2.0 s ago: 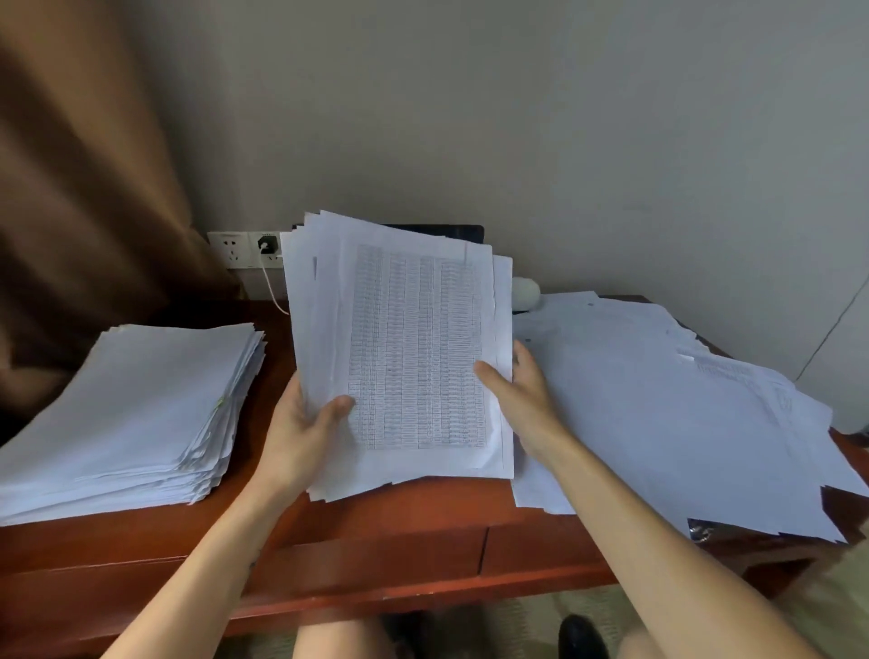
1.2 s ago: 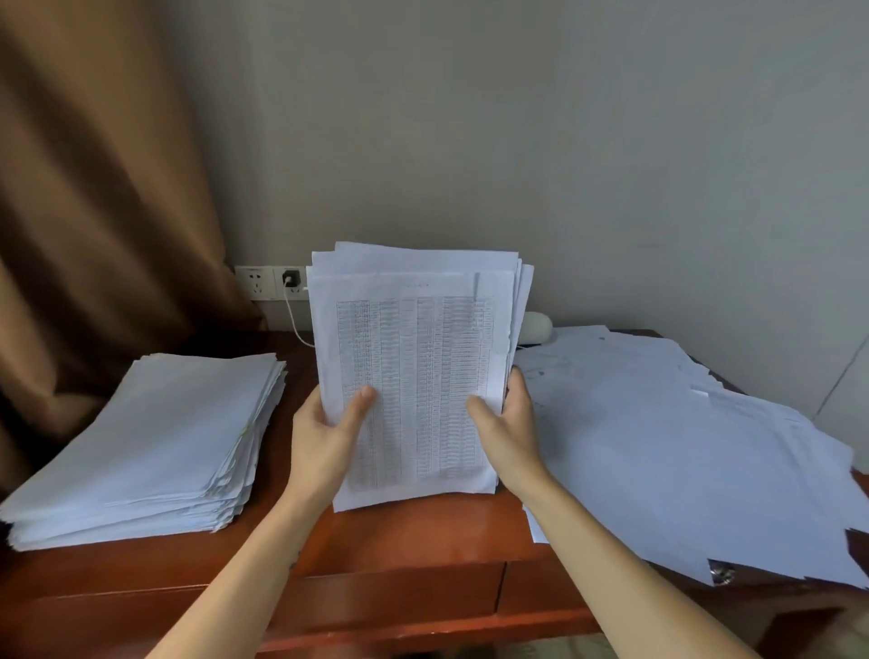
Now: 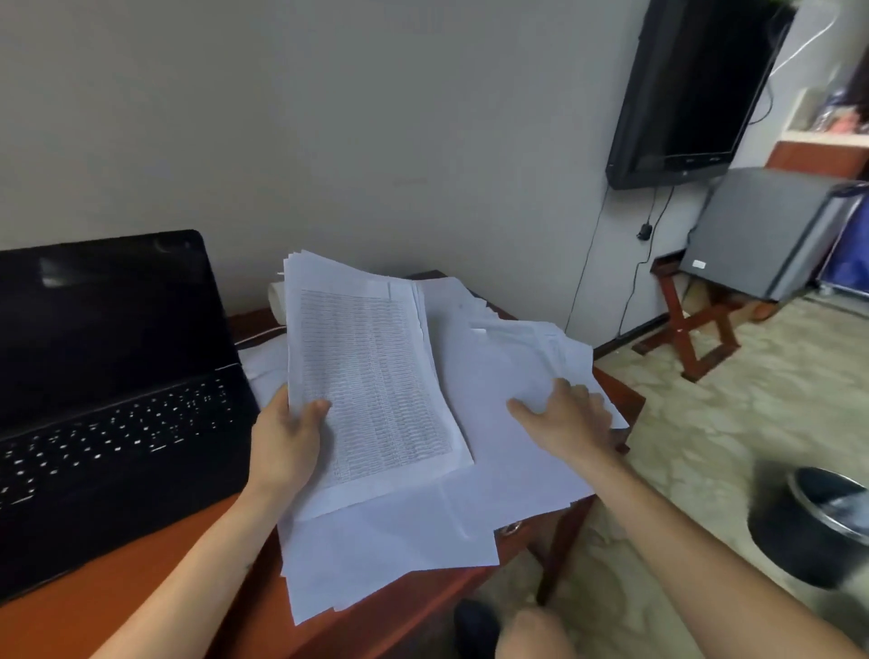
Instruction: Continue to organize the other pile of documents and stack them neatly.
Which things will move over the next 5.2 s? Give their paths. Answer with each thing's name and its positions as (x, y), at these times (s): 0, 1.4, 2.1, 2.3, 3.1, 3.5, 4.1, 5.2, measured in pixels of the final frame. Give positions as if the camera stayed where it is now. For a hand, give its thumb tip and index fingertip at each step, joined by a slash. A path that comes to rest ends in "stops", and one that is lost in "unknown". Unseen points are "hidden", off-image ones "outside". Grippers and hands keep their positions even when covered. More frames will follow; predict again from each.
stack of documents: (369, 387) (341, 393) (359, 406) (380, 417) (347, 411) (316, 399) (320, 399) (303, 372)
blank white sheets: (505, 414) (519, 401) (483, 385) (435, 411) hidden hidden hidden hidden
curled blank sheets: hidden hidden hidden hidden hidden (429, 404) (430, 379) (443, 378)
left hand: (322, 397)/(324, 386) (289, 410)/(291, 390) (334, 417)/(335, 400) (336, 418)/(346, 404) (286, 419)/(291, 401) (253, 417)/(257, 402) (256, 418)/(260, 396) (254, 389)/(254, 373)
right hand: (512, 401)/(553, 395) (557, 393)/(561, 381) (539, 383)/(543, 371) (493, 393)/(504, 375) (468, 398)/(485, 383) (435, 419)/(498, 373) (442, 411)/(487, 368) (478, 351)/(475, 359)

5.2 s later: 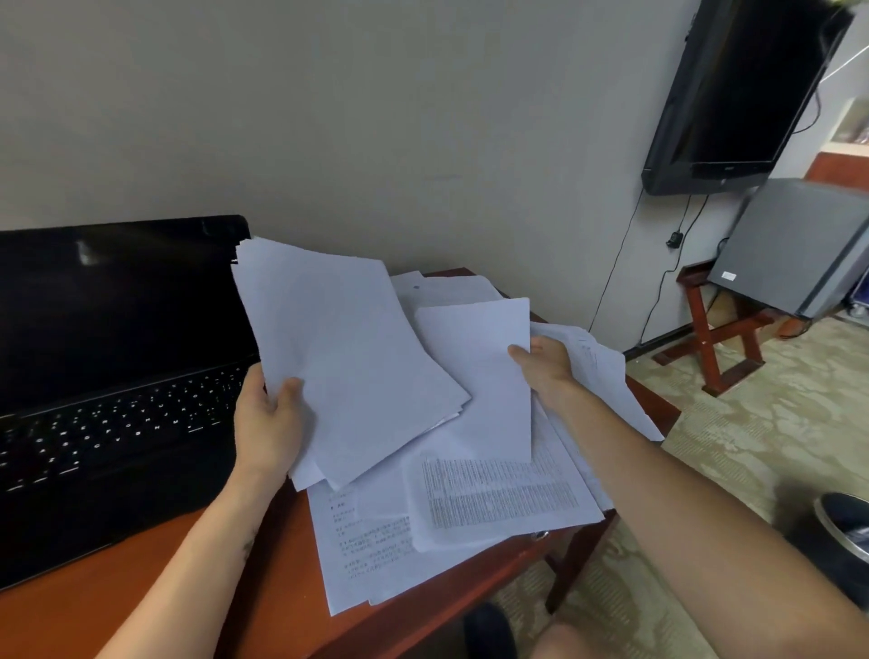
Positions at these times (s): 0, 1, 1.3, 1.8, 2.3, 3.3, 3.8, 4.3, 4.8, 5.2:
stack of documents: (342, 364) (355, 365) (358, 367) (351, 360) (353, 363) (372, 375) (402, 409) (414, 400) (413, 414) (416, 427)
curled blank sheets: (475, 378) (464, 365) (463, 363) (479, 360) (525, 347) (507, 335) (477, 383) (489, 356) (508, 395) hidden
left hand: (293, 378)/(296, 363) (297, 378)/(302, 356) (299, 381)/(305, 364) (297, 373)/(298, 352) (299, 375)/(305, 361) (319, 377)/(323, 362) (369, 383)/(368, 376) (352, 391)/(362, 378) (354, 384)/(361, 383) (362, 401)/(365, 395)
right hand: (512, 353)/(510, 361) (456, 363)/(500, 344) (461, 362)/(498, 336) (490, 351)/(496, 341) (552, 337)/(551, 328) (543, 333)/(548, 324) (470, 373)/(490, 332) (526, 373)/(563, 350) (521, 400)/(511, 388) (494, 398)/(487, 381)

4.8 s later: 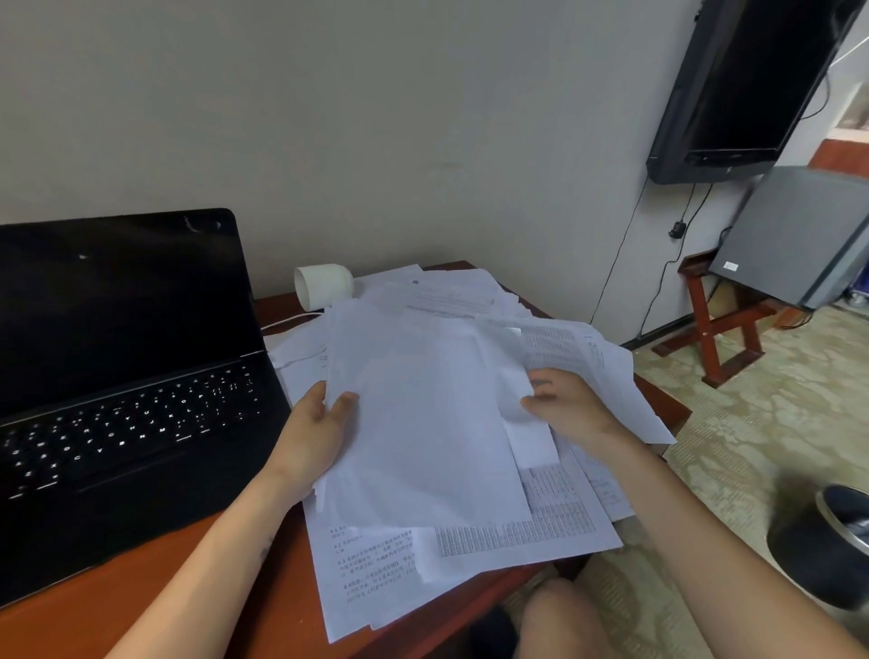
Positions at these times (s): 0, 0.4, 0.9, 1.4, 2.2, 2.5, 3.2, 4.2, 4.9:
stack of documents: (414, 419) (417, 432) (391, 394) (352, 374) (363, 392) (389, 416) (347, 373) (335, 364) (328, 359)
sheet with printed table: (536, 523) (536, 523) (536, 523) (556, 473) (515, 392) (426, 428) hidden hidden hidden
white sheets with printed strip: hidden hidden hidden hidden hidden hidden (470, 377) (488, 367) (480, 423)
left hand: (352, 388)/(359, 386) (361, 405)/(363, 398) (331, 385)/(341, 374) (294, 376)/(298, 371) (330, 389)/(337, 375) (343, 387)/(347, 392) (288, 385)/(287, 364) (277, 380)/(275, 359) (271, 373)/(267, 352)
right hand: (528, 402)/(517, 389) (499, 400)/(491, 381) (514, 457)/(573, 444) (546, 432)/(553, 429) (556, 391)/(549, 386) (481, 402)/(474, 387) (464, 355)/(468, 335) (493, 338)/(512, 335) (480, 417)/(530, 426)

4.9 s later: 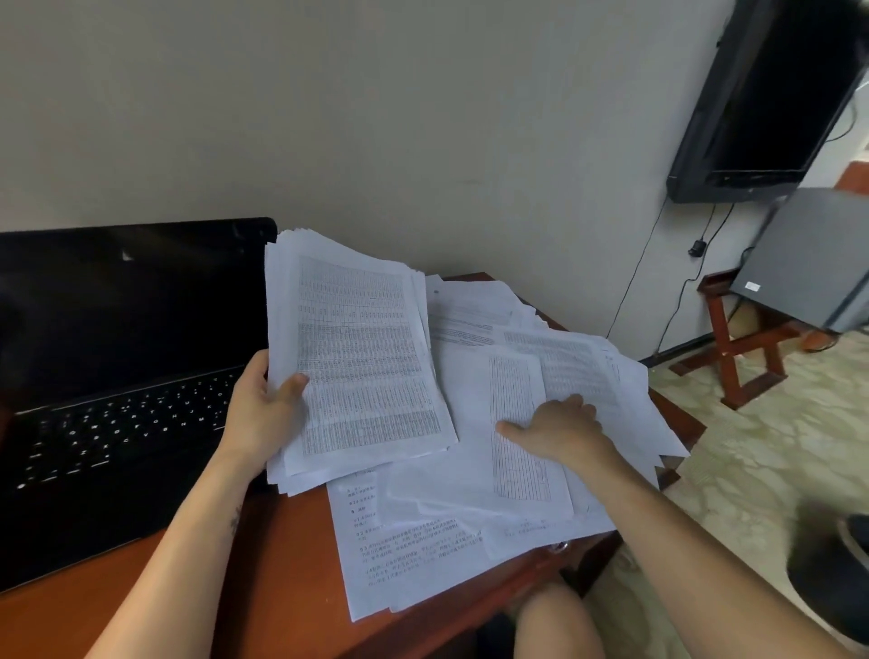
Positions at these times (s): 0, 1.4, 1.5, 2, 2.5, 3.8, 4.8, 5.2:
stack of documents: (356, 360) (322, 388) (316, 388) (356, 405) (376, 428) (388, 426) (322, 376) (314, 370)
white sheets with printed strip: (496, 428) (493, 395) (506, 379) (498, 343) (423, 400) (408, 416) hidden hidden
sheet with printed text and title: hidden hidden hidden hidden hidden (463, 366) (463, 366) (458, 395)
left hand: (303, 370)/(301, 350) (271, 405)/(265, 381) (269, 404)/(262, 381) (303, 414)/(300, 392) (341, 426)/(339, 409) (336, 430)/(335, 409) (273, 401)/(261, 376) (263, 397)/(251, 369)
right hand: (496, 422)/(544, 433) (516, 411)/(523, 385) (539, 398)/(547, 371) (526, 371)/(534, 348) (454, 408)/(489, 367) (420, 435)/(414, 422) (471, 393)/(472, 370) (479, 384)/(477, 387)

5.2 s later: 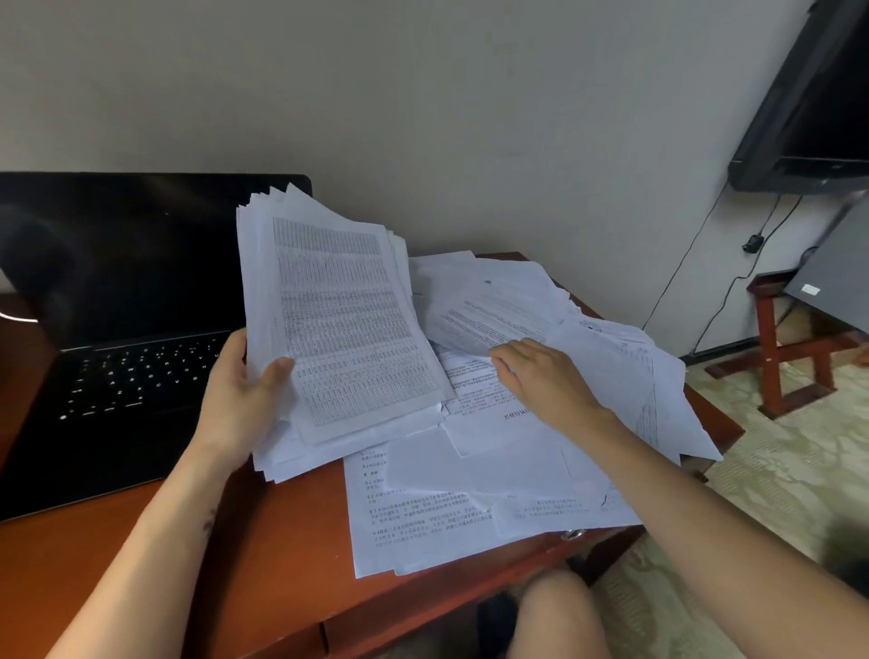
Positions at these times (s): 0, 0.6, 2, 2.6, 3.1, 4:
stack of documents: (339, 333) (324, 333) (403, 428) (411, 422) (368, 370) (336, 344)
sheet with printed text and title: (486, 364) (505, 398) (474, 522) (431, 489) hidden hidden
left hand: (288, 354)/(278, 326) (276, 363)/(262, 337) (364, 413)/(367, 402) (385, 399)/(357, 390) (295, 409)/(274, 363) (234, 384)/(235, 356)
right hand: (504, 363)/(502, 366) (525, 419)/(514, 405) (462, 424)/(454, 412) (489, 413)/(494, 386) (435, 378)/(433, 356) (415, 409)/(416, 359)

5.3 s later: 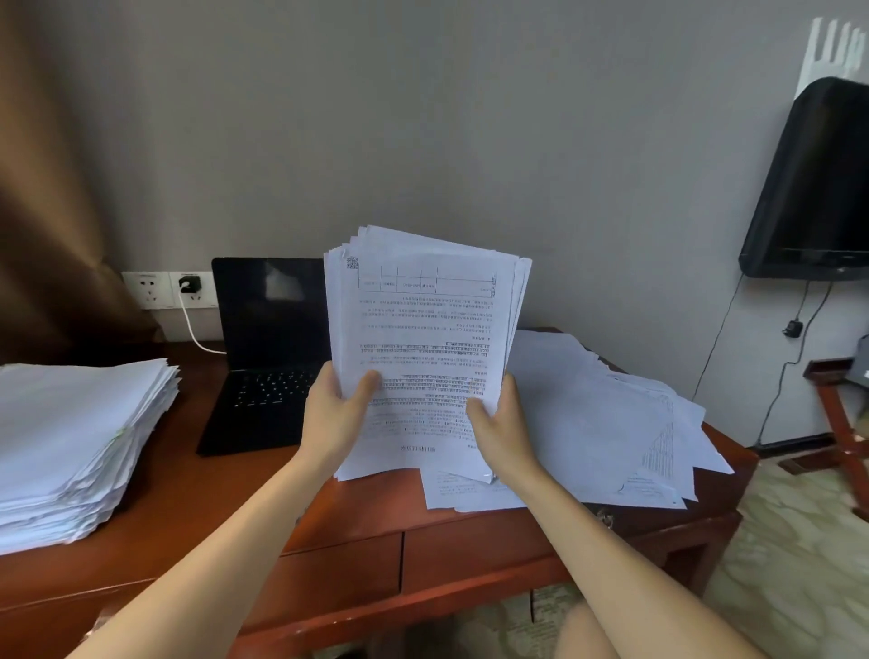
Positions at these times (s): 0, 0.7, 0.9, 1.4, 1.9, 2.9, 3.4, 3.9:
stack of documents: (424, 353) (429, 363) (447, 357) (473, 351) (470, 352) (465, 342) (453, 340) (458, 345)
pair of blank white sheets: hidden (545, 398) (545, 398) (545, 398) (545, 378) (552, 416) (576, 389) (596, 370)
left hand: (375, 368)/(361, 358) (389, 381)/(388, 370) (411, 369)/(408, 361) (441, 361)/(439, 353) (440, 365)/(438, 359) (438, 360)/(434, 351) (427, 360)/(424, 354) (437, 363)/(432, 353)
right hand: (476, 401)/(477, 381) (535, 403)/(524, 389) (577, 392)/(566, 381) (539, 364)/(578, 361) (559, 365)/(566, 346) (572, 386)/(575, 401) (630, 402)/(618, 388) (651, 391)/(637, 378)

